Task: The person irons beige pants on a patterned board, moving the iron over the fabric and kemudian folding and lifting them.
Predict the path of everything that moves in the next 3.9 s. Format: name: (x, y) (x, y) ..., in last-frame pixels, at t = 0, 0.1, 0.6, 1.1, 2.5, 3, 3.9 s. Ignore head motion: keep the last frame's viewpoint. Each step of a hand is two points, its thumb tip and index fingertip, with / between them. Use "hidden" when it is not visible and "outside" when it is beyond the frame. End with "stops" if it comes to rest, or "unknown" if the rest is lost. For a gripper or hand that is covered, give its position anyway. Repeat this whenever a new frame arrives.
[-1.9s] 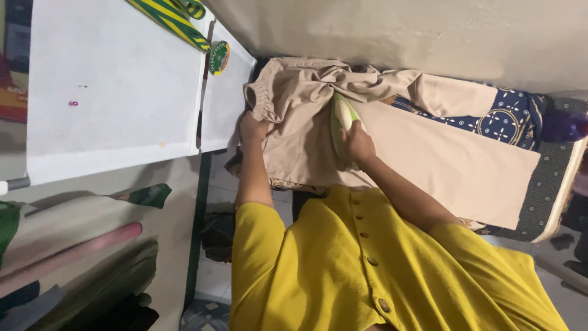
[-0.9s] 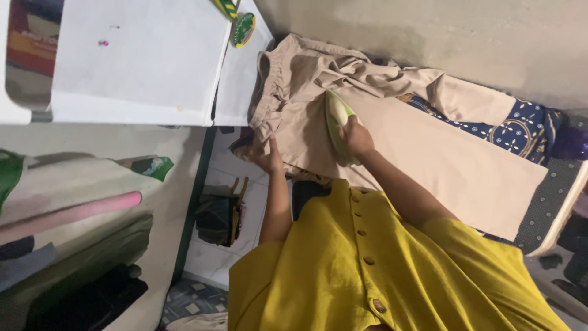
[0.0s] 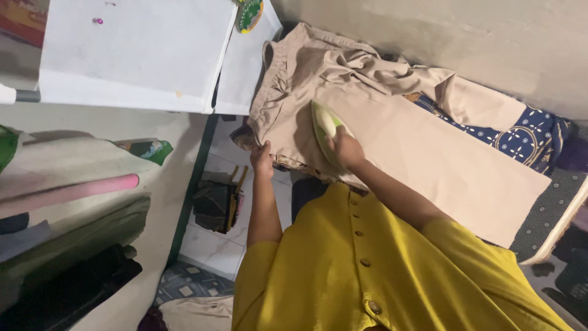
green and cream clothes iron: (331, 132) (328, 121) (318, 138) (313, 157) (345, 161) (343, 146) (356, 150)
left hand: (269, 139)/(262, 133) (268, 137)/(264, 138) (264, 139)/(260, 142) (273, 145)/(275, 147) (312, 169)/(291, 145) (317, 166)/(292, 148) (316, 165)/(292, 146)
right hand: (329, 136)/(340, 131) (325, 125)/(337, 117) (316, 147)/(326, 135) (317, 166)/(317, 148) (349, 171)/(353, 156) (342, 159)/(350, 146) (355, 154)/(368, 148)

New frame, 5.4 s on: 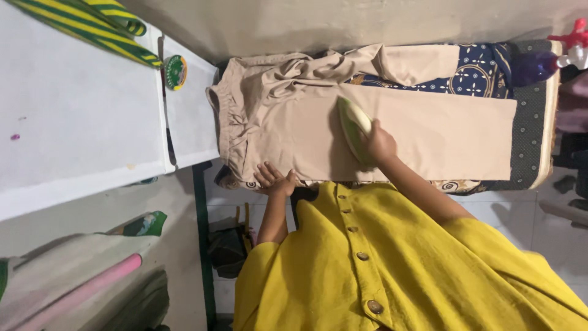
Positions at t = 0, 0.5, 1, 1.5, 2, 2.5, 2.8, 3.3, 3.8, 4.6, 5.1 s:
green and cream clothes iron: (357, 131) (392, 118) (401, 136) (363, 157) (384, 155) (399, 158) (356, 168) (414, 162) (399, 115) (435, 143) (458, 147)
left hand: (293, 169)/(266, 163) (294, 170)/(265, 163) (290, 172)/(264, 165) (279, 167)/(279, 173) (280, 169)/(280, 170) (281, 168)/(281, 168) (280, 166)/(279, 167) (281, 166)/(267, 166) (333, 169)/(320, 139) (335, 169)/(320, 147) (359, 176)/(347, 160)
right hand: (359, 133)/(372, 123) (394, 119)/(409, 117) (402, 138)/(413, 130) (377, 166)/(371, 151) (394, 166)/(390, 150) (403, 170)/(401, 151) (369, 174)/(363, 163) (425, 172)/(430, 157) (401, 112)/(415, 113) (436, 144)/(451, 147) (463, 145)/(478, 149)

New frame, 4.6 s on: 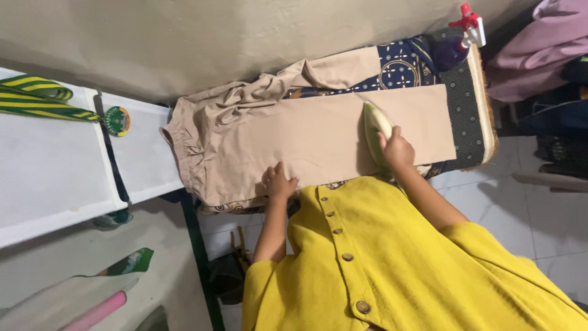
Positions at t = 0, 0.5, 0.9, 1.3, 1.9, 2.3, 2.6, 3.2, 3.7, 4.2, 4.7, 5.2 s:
green and cream clothes iron: (379, 134) (402, 133) (418, 117) (428, 119) (375, 167) (391, 166) (381, 171) (388, 165) (371, 173) (353, 176) (366, 163) (338, 162)
left hand: (297, 179)/(279, 161) (320, 180)/(307, 168) (315, 185)/(303, 175) (312, 185)/(300, 175) (280, 184)/(280, 185) (279, 185)/(278, 186) (279, 186)/(277, 187) (280, 186)/(278, 186) (282, 187)/(279, 187) (265, 186)/(265, 188) (258, 189)/(259, 186) (262, 188)/(261, 188)
right hand: (380, 134)/(394, 134) (405, 130)/(420, 131) (420, 112)/(434, 115) (429, 111)/(446, 112) (389, 176)/(383, 161) (404, 177)/(399, 162) (399, 176)/(390, 164) (405, 177)/(400, 160) (388, 178)/(382, 168) (368, 181)/(362, 168) (378, 166)/(375, 155) (347, 164)/(345, 149)

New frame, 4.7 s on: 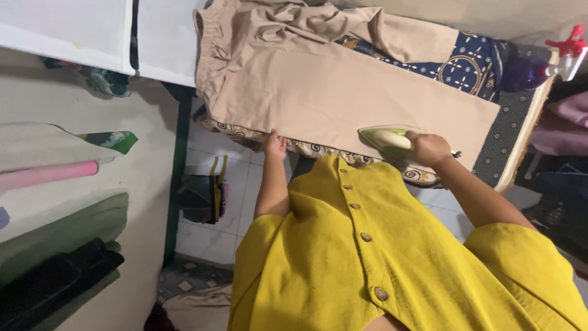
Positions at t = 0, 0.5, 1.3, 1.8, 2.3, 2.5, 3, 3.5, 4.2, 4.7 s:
green and cream clothes iron: (393, 142) (367, 129) (357, 106) (351, 102) (355, 101) (358, 94) (360, 95) (374, 116) (356, 124) (334, 128)
left hand: (274, 122)/(275, 120) (277, 123)/(276, 123) (277, 121)/(275, 118) (273, 121)/(273, 118) (274, 119)/(273, 119) (273, 119)/(273, 120) (273, 119)/(272, 117) (271, 118)/(271, 116) (255, 114)/(256, 112) (254, 115)/(252, 114)
right hand: (404, 149)/(406, 138) (375, 134)/(380, 119) (358, 104)/(369, 108) (354, 100)/(366, 106) (357, 99)/(369, 104) (359, 90)/(372, 95) (362, 93)/(375, 97) (376, 122)/(386, 112) (367, 135)/(366, 120) (346, 137)/(345, 124)

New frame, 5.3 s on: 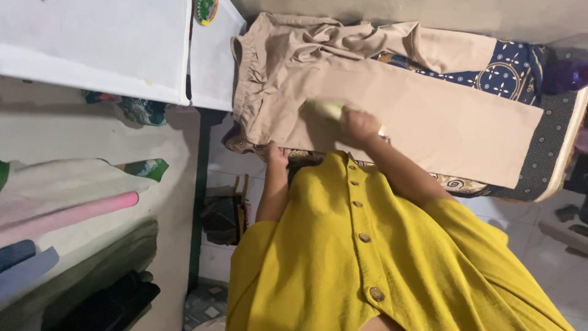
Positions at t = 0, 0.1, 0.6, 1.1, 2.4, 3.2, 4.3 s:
green and cream clothes iron: (338, 116) (348, 102) (322, 119) (329, 129) (343, 114) (342, 99) (411, 113)
left hand: (270, 133)/(276, 130) (271, 132)/(276, 129) (269, 131)/(272, 128) (270, 130)/(274, 127) (301, 139)/(280, 115) (297, 141)/(281, 114) (298, 135)/(284, 109)
right hand: (343, 117)/(344, 112) (351, 103)/(357, 98) (329, 125)/(330, 114) (336, 134)/(337, 126) (348, 121)/(350, 111) (349, 105)/(353, 94) (414, 117)/(427, 114)

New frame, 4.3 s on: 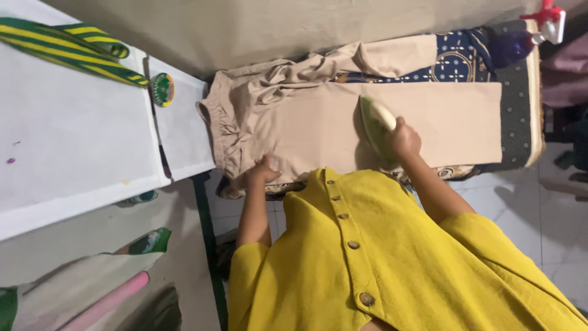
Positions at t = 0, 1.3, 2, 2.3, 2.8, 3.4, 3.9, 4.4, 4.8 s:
green and cream clothes iron: (380, 129) (496, 149) (509, 147) (526, 131) (518, 136) (534, 141) stops
beige pants: (331, 116) (331, 116) (331, 116) (331, 116) (331, 116) (339, 124) (329, 134) (308, 155) (294, 162)
left hand: (283, 173)/(265, 151) (355, 173)/(342, 154) (353, 177)/(338, 158) (344, 174)/(334, 163) (255, 156)/(242, 151) (231, 127)/(218, 123) (198, 155)/(201, 142) (239, 305)/(203, 225) (220, 315)/(198, 231)
right hand: (385, 131)/(396, 125) (496, 153)/(513, 143) (512, 149)/(532, 137) (528, 129)/(550, 121) (525, 132)/(558, 123) (505, 173)/(528, 164) (444, 119)/(454, 112) (350, 117)/(345, 91) (348, 105)/(344, 89)

